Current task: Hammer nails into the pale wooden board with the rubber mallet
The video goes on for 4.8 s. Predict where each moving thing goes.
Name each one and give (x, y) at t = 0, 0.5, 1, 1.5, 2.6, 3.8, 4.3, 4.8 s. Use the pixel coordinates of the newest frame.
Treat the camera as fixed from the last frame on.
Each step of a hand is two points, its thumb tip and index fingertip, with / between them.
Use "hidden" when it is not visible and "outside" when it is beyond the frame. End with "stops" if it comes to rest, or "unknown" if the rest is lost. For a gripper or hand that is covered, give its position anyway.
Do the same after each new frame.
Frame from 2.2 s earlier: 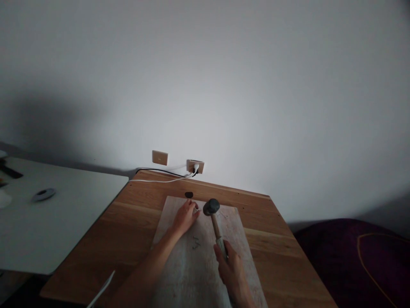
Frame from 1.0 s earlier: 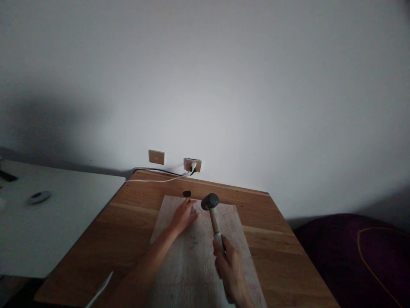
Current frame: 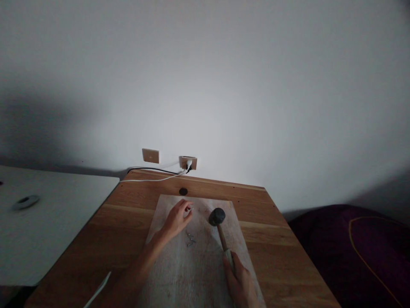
small metal nail: hidden hidden hidden (189, 235) (188, 231) (189, 225) stops
left hand: (190, 212)/(194, 206) (184, 236)/(189, 233) (184, 235)/(189, 236) (183, 235)/(187, 235) (182, 236)/(190, 229) (187, 226)/(190, 227) (184, 230)/(193, 228) (183, 230)/(188, 231)

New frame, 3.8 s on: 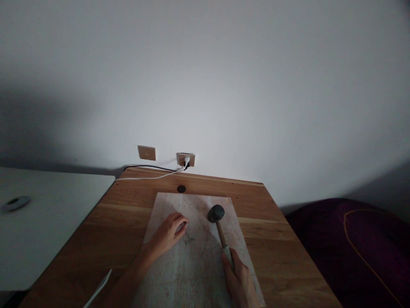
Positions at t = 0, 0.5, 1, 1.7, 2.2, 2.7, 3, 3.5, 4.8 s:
small metal nail: (186, 223) (187, 226) (186, 226) (185, 223) (184, 220) (186, 198) (187, 199) stops
left hand: (184, 225)/(188, 226) (182, 228)/(190, 226) (181, 229)/(186, 230) (182, 225)/(184, 227) (180, 223)/(186, 222) (187, 199)/(186, 199) (187, 199)/(186, 200) (185, 202)/(186, 202) (186, 203)/(185, 204)

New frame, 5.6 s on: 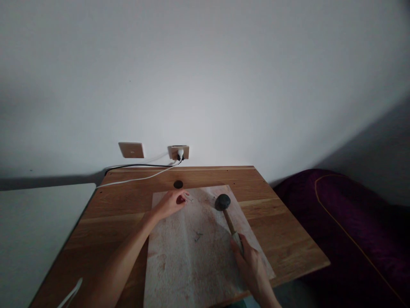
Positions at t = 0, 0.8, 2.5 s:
rubber mallet: (230, 224) (207, 211) hidden
right hand: (234, 240)/(232, 237) (208, 233)/(206, 226) unknown

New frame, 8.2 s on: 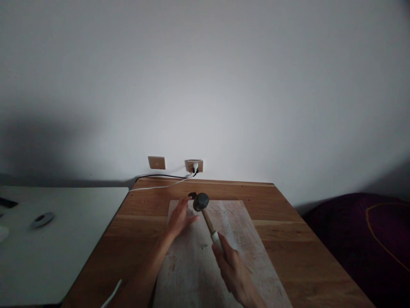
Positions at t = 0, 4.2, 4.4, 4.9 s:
rubber mallet: (210, 224) (226, 237) (226, 237) (220, 232)
small metal nail: (204, 246) (187, 210) stops
left hand: (194, 215)/(192, 199) (188, 209)/(188, 211) (187, 209)/(185, 211) (186, 214)/(187, 202)
right hand: (214, 243)/(211, 237) (233, 255)/(227, 251) (232, 255)/(227, 250) (224, 250)/(220, 246)

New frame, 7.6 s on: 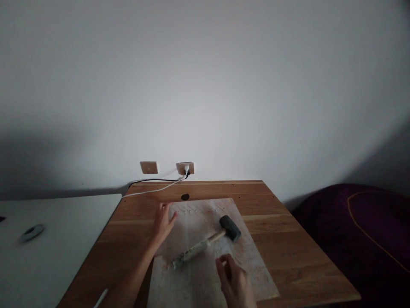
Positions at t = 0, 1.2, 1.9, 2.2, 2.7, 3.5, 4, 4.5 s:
rubber mallet: (212, 239) (278, 234) (275, 232) stops
pale wooden board: (205, 248) (271, 243) (268, 238) stops
left hand: (175, 212)/(174, 206) (232, 252)/(232, 243) (195, 222)/(197, 222) (193, 219)/(195, 221) (194, 220)/(196, 222) stops
right hand: (219, 260)/(218, 265) (313, 261)/(306, 250) (189, 258)/(185, 260) (177, 285)/(167, 267) (181, 281)/(171, 262) (192, 261)/(184, 244) stops

